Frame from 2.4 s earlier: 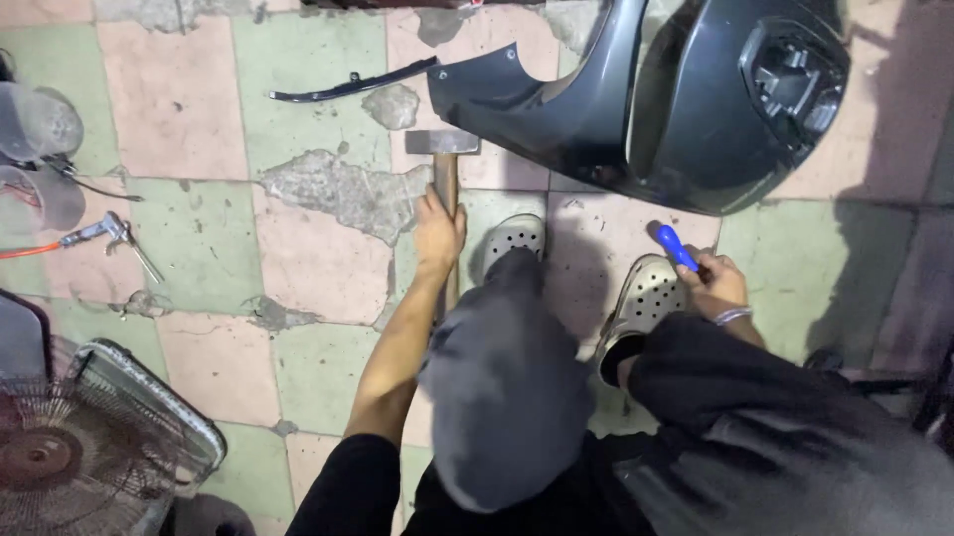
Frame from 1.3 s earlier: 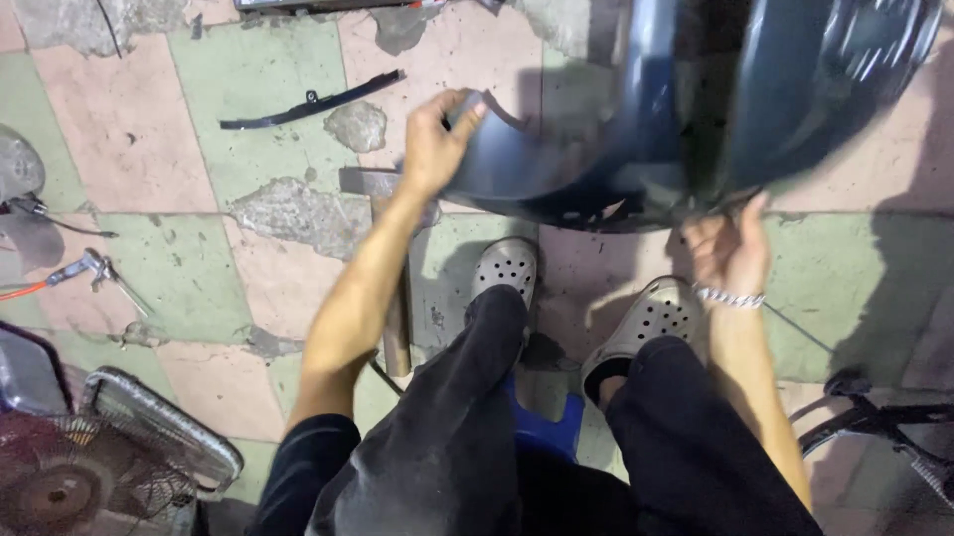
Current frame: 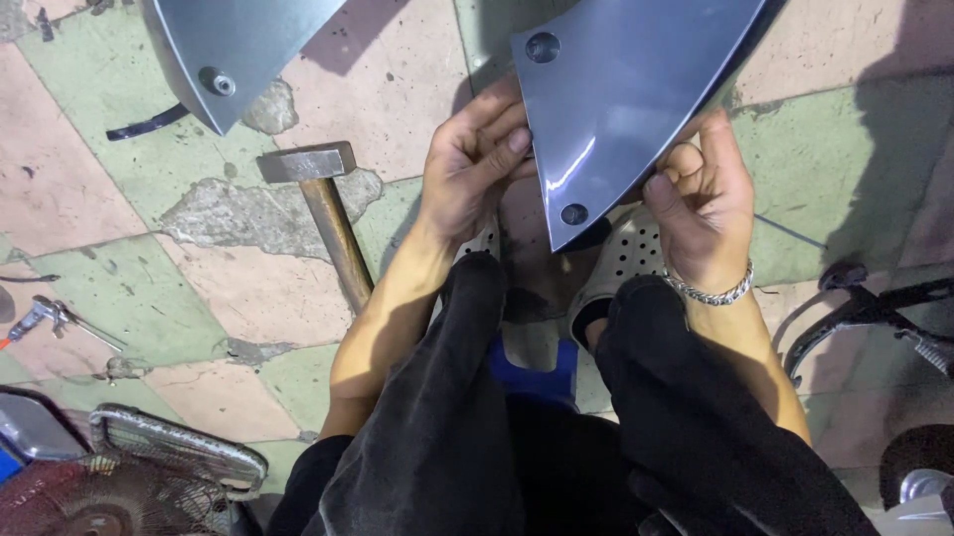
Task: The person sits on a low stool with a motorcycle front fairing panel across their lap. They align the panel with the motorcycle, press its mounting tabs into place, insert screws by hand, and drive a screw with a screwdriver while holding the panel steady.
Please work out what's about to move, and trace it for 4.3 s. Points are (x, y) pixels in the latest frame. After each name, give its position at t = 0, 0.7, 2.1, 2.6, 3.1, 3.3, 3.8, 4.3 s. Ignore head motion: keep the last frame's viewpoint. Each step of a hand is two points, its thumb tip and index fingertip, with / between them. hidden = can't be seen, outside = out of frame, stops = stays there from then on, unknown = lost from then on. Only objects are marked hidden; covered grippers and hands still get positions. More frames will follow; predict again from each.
dark grey motorcycle fairing panel: (634, 74) (594, 84) outside outside outside (474, 53) (568, 1) (571, 8)
left hand: (525, 143)/(525, 81) (488, 122)/(492, 110) (408, 143)/(415, 139) (401, 139)/(393, 127) outside outside/(326, 10) (274, 7)/(314, 1) (292, 3)/(328, 7)
right hand: (645, 173)/(664, 119) (608, 220)/(632, 141) (572, 105)/(573, 102) (580, 33)/(570, 32) (567, 56)/(567, 59) (598, 73)/(592, 100) (646, 180)/(622, 202) (643, 189)/(614, 215)

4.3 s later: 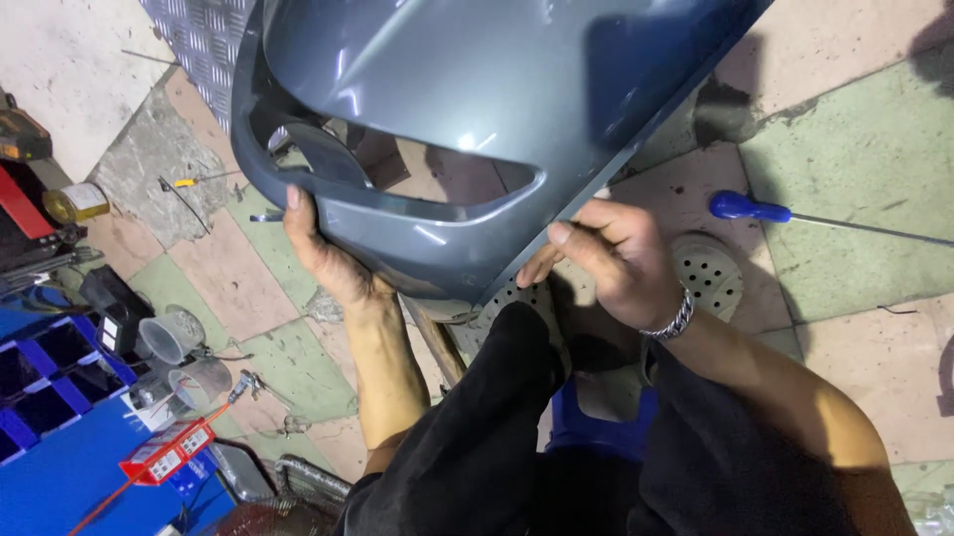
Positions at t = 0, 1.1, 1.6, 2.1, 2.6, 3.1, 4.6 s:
dark grey motorcycle fairing panel: (462, 112) (536, 135) (562, 135) (552, 141) (551, 162) (550, 170) (468, 205)
left hand: (272, 170)/(306, 161) (368, 219)/(404, 214) (429, 238)/(440, 219) (455, 243)/(470, 225) (477, 276)/(484, 254) (477, 279)/(484, 255) (459, 282)/(434, 270)
right hand: (547, 225)/(539, 249) (666, 182)/(651, 195) (660, 188)/(654, 202) (471, 244)/(453, 207) (478, 256)/(473, 242) (483, 257)/(478, 240) (478, 201)/(472, 174)

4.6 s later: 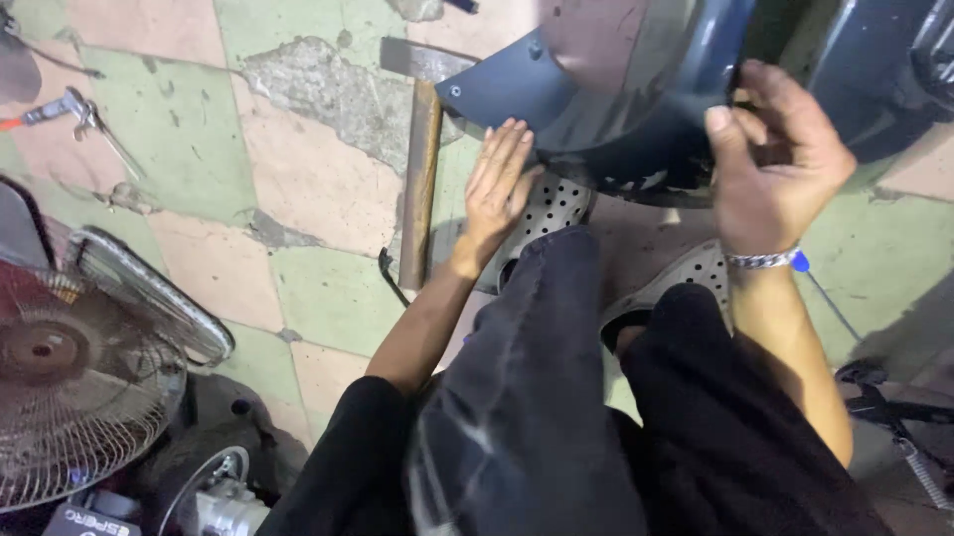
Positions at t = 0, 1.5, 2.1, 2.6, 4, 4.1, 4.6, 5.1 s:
dark grey motorcycle fairing panel: (701, 97) (690, 142) (696, 146) (689, 147) stops
left hand: (539, 164)/(531, 134) (473, 124)/(474, 117) (451, 108)/(477, 83) (484, 100)/(496, 87) (454, 98)/(468, 89) (456, 100)/(462, 88) (462, 105)/(458, 100) (460, 94)/(469, 97)
right hand: (717, 101)/(756, 65) (822, 115)/(826, 149) (829, 117)/(828, 139) (824, 119)/(819, 122) (821, 121)/(822, 95) stops

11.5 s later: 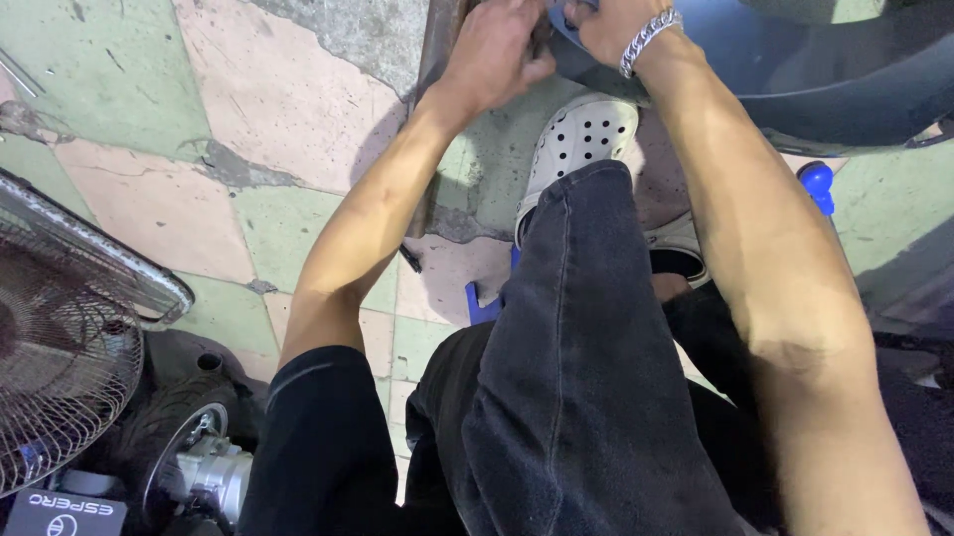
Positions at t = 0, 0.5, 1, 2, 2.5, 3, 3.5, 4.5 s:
dark grey motorcycle fairing panel: hidden hidden (808, 89) (800, 84) (804, 90) (819, 94) (816, 99) (854, 125)
clear plastic protective film: hidden hidden hidden (569, 78) (616, 115) (640, 175) (647, 116) (713, 195)
left hand: (539, 56)/(539, 26) (547, 54)/(542, 31) (562, 96)/(553, 92) (558, 86)/(548, 91) (619, 162)/(613, 169) (627, 219)/(633, 218) (589, 208)/(581, 218) (668, 159)/(748, 57)

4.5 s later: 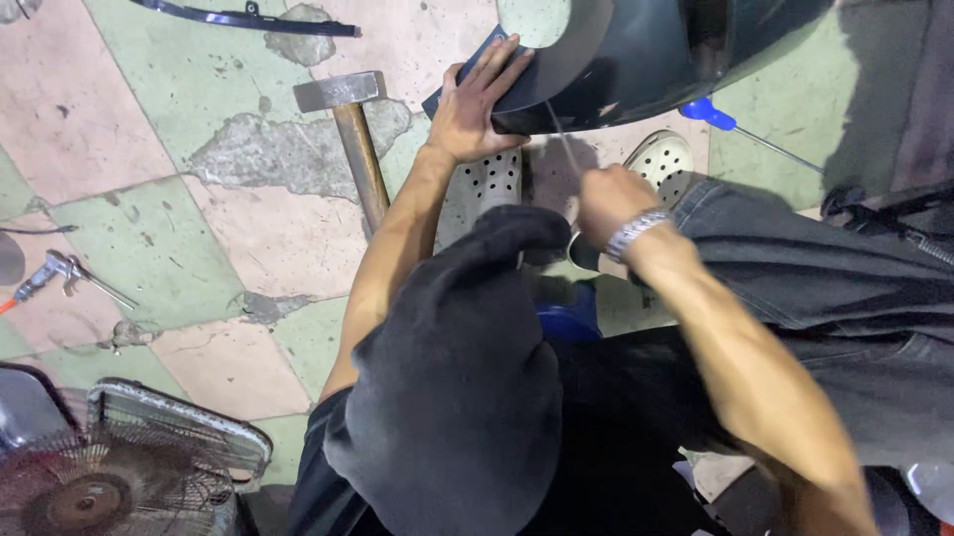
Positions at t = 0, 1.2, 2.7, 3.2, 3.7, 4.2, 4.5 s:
dark grey motorcycle fairing panel: (648, 52) (642, 74) (670, 76) (639, 101) (647, 96) (647, 49) (659, 32)
clear plastic protective film: (566, 146) (708, 137) (706, 114) (674, 77) (705, 71) (658, 135) (655, 150)
left hand: (531, 143)/(527, 52) (516, 154)/(526, 59) (662, 117)/(647, 120) (685, 117)/(672, 111) (715, 100)/(679, 97) (649, 169)/(645, 146) (616, 155)/(644, 147)
right hand: (588, 202)/(592, 200) (798, 181)/(826, 189) (649, 143)/(629, 113) (624, 128)/(665, 74) (624, 124)/(667, 80) (637, 133)/(671, 59) (629, 135)/(673, 54)

